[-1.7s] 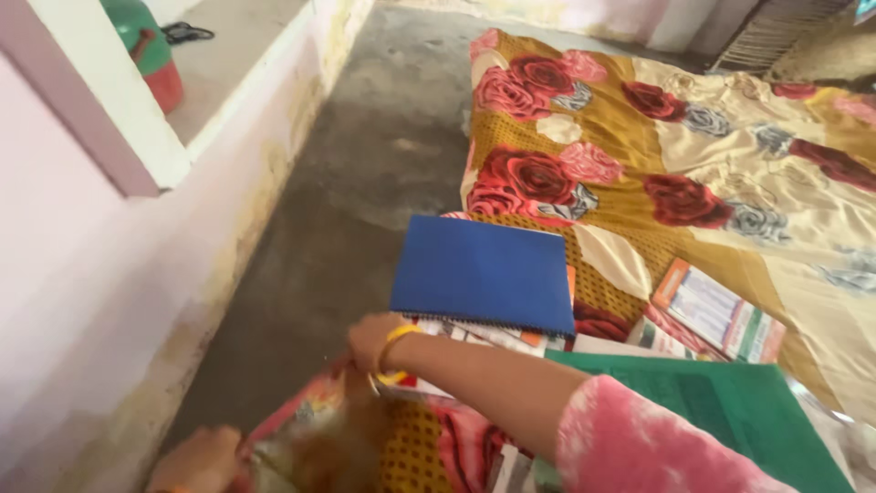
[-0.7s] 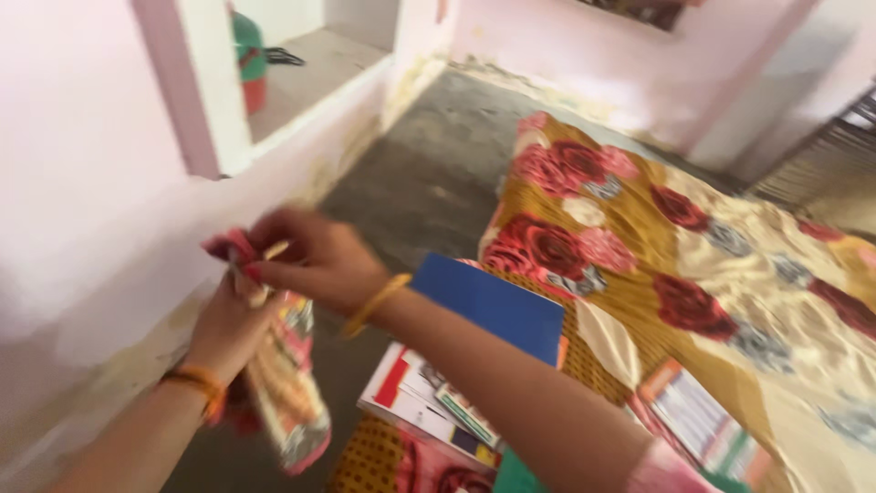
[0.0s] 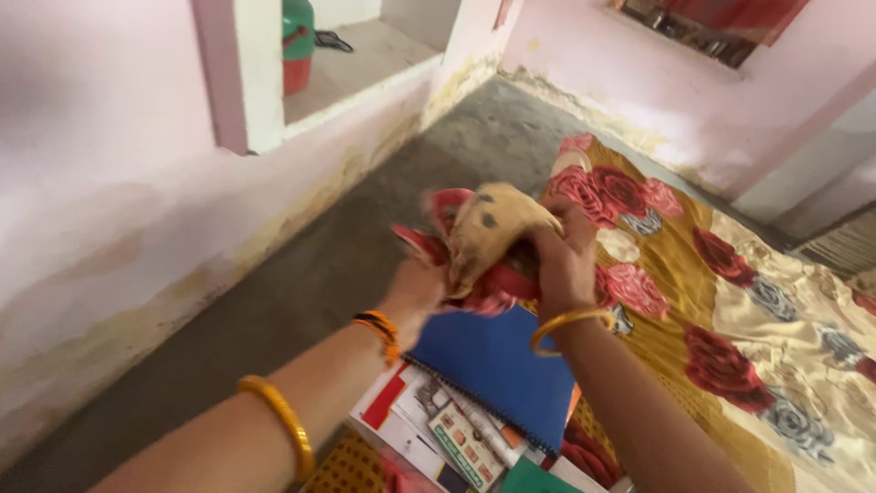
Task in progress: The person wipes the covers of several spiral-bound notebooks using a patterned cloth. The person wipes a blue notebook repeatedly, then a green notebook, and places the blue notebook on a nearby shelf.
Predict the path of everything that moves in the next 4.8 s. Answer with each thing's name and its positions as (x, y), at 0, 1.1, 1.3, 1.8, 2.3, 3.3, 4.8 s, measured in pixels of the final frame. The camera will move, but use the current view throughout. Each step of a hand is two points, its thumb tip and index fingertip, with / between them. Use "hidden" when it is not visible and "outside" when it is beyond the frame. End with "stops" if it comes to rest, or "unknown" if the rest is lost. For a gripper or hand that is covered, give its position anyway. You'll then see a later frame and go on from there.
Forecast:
patterned cloth with pink border: (486, 246) (577, 289) (480, 322) (416, 313) (401, 287) (396, 310) (489, 337)
left hand: (460, 262)/(464, 266) (480, 355)/(463, 313) (487, 364)/(471, 318) (483, 366)/(480, 342) (485, 363)/(483, 335) (392, 340)/(388, 333) (471, 349)/(454, 309)
right hand: (520, 229)/(526, 210) (569, 313)/(582, 276) (507, 340)/(501, 298) (429, 317)/(400, 299) (406, 290)/(404, 303) (393, 344)/(376, 303) (498, 361)/(488, 321)

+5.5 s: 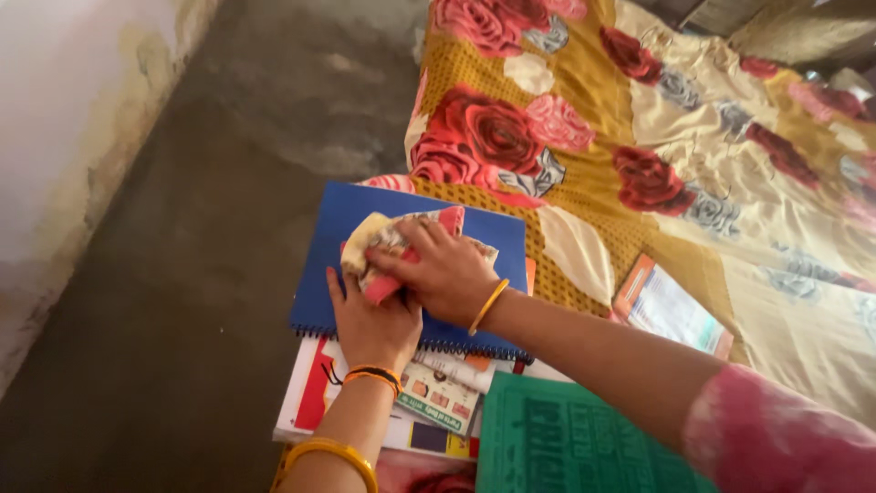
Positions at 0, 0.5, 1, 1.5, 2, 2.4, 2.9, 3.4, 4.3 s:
patterned cloth with pink border: (400, 252) (457, 167) (475, 188) (346, 235) (376, 257) (517, 214) (509, 246) (515, 275) (460, 230)
left hand: (414, 287)/(388, 254) (414, 289)/(370, 254) (415, 290)/(369, 252) (415, 289)/(374, 260) (416, 294)/(377, 251) stops
right hand: (408, 284)/(374, 254) (455, 213)/(455, 157) (479, 212)/(468, 177) (349, 259)/(318, 254) (407, 281)/(379, 243) (513, 227)/(505, 191) (514, 271)/(504, 230) (528, 300)/(513, 255) (461, 268)/(456, 208)

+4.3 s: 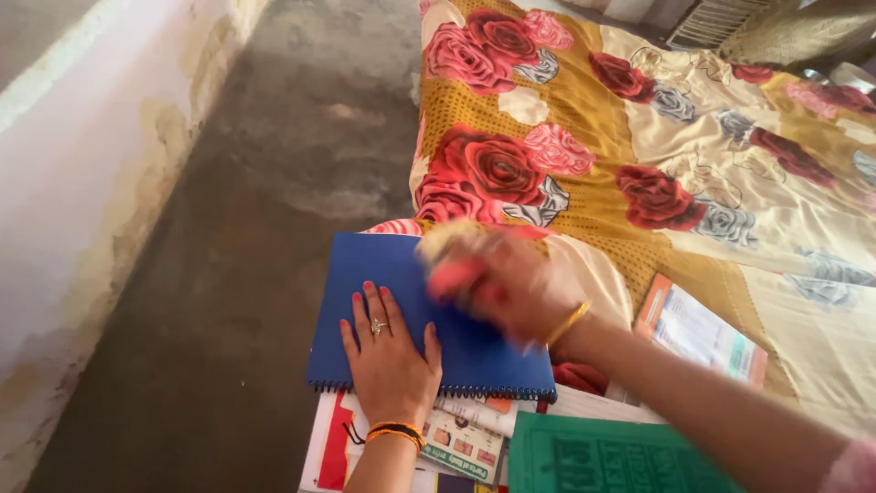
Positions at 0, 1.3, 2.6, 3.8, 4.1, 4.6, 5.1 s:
patterned cloth with pink border: (463, 263) (406, 367) (253, 272) (471, 235) (469, 270) (413, 268) (501, 236)
left hand: (428, 328)/(379, 289) (385, 399)/(406, 344) (250, 313)/(237, 255) (436, 307)/(407, 274) stops
right hand: (467, 301)/(456, 242) (494, 350)/(479, 300) (427, 355)/(436, 292) (510, 283)/(508, 230) (514, 314)/(497, 259) (458, 309)/(442, 262) (532, 280)/(527, 232)

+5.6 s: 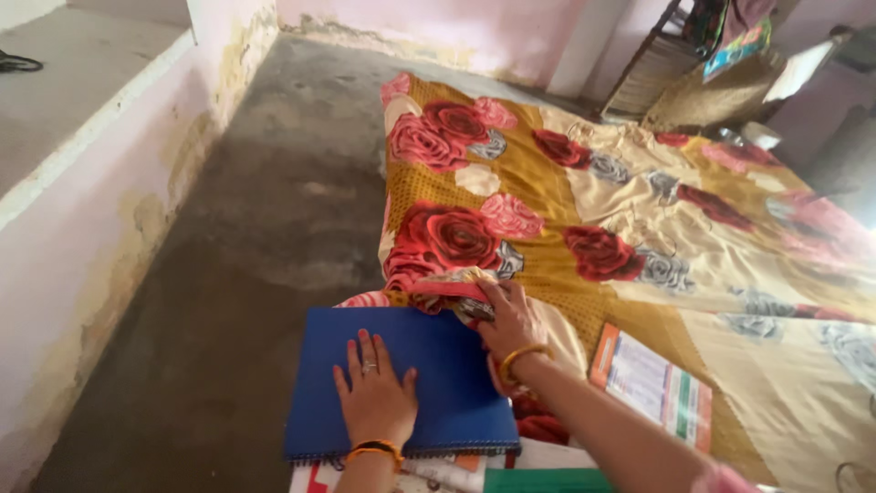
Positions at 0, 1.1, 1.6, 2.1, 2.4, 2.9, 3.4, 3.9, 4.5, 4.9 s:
patterned cloth with pink border: (445, 292) (559, 243) (433, 310) (418, 386) (490, 305) (329, 340) (387, 353) (468, 264) (98, 484) outside
blue spiral-bound notebook: (400, 383) (397, 227) (412, 370) (412, 367) (423, 372) stops
left hand: (415, 366)/(378, 330) (366, 187)/(364, 191) (297, 406)/(317, 404) (307, 411)/(315, 408) (353, 413)/(322, 378) (446, 462)/(431, 402) (413, 403)/(374, 365) (417, 391)/(371, 353) outside/(63, 467) outside
right hand: (481, 326)/(481, 281) (573, 265)/(596, 227) (457, 334)/(462, 284) (481, 426)/(445, 371) (518, 340)/(509, 297) (364, 346)/(332, 323) (446, 388)/(410, 342) (495, 281)/(481, 253) outside/(210, 452) outside

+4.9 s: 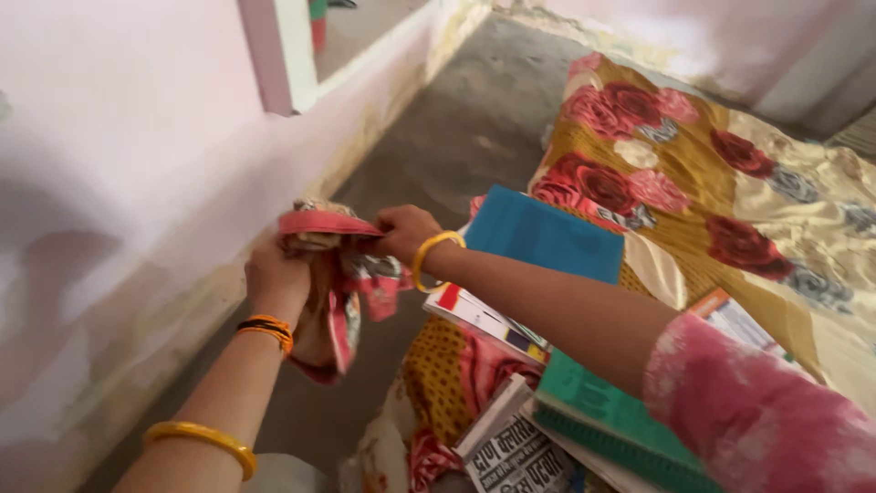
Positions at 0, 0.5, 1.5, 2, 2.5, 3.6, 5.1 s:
patterned cloth with pink border: (335, 281) (359, 276) (339, 294) (337, 253) (319, 209) (298, 350) (356, 190)
left hand: (296, 247)/(296, 234) (322, 228)/(325, 225) (314, 229)/(303, 213) (253, 253)/(256, 242) (230, 258)/(212, 253) (234, 271)/(230, 278) (342, 161)/(332, 141)
right hand: (367, 247)/(378, 234) (352, 226)/(364, 211) (329, 192)/(328, 186) (399, 134)/(402, 128) (415, 197)/(409, 191) (373, 258)/(374, 249) (354, 192)/(373, 151)

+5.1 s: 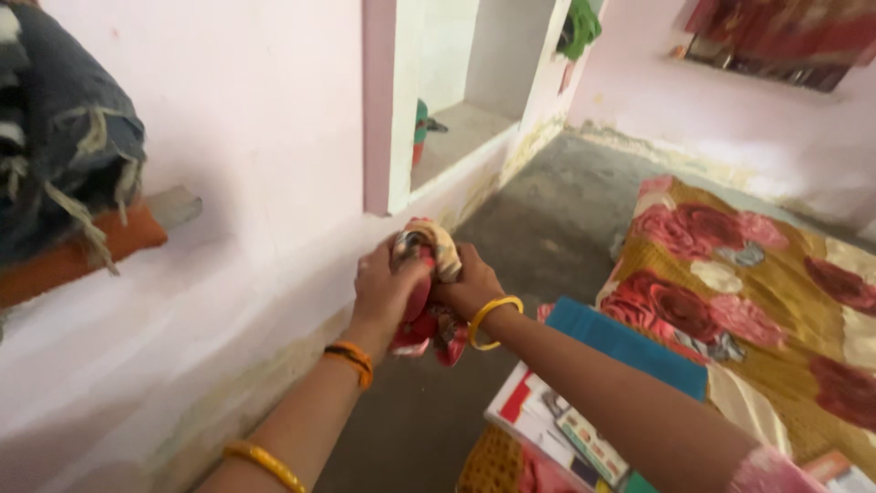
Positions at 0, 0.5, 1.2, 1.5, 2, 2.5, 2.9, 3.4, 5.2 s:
patterned cloth with pink border: (427, 285) (396, 269) (474, 252) (479, 264) (472, 299) (470, 299) (475, 299) (470, 260) hidden
left hand: (421, 262)/(413, 242) (391, 237)/(389, 246) (453, 211)/(496, 238) (466, 234)/(436, 248) (443, 251)/(408, 246) (441, 253)/(424, 247) (450, 251)/(433, 249) (447, 238)/(430, 224) (577, 327)/(560, 320)
right hand: (425, 286)/(444, 249) (400, 316)/(419, 212) (473, 264)/(481, 217) (479, 270)/(485, 240) (460, 298)/(459, 272) (457, 297)/(461, 272) (461, 291)/(469, 267) (461, 261)/(475, 213) unknown

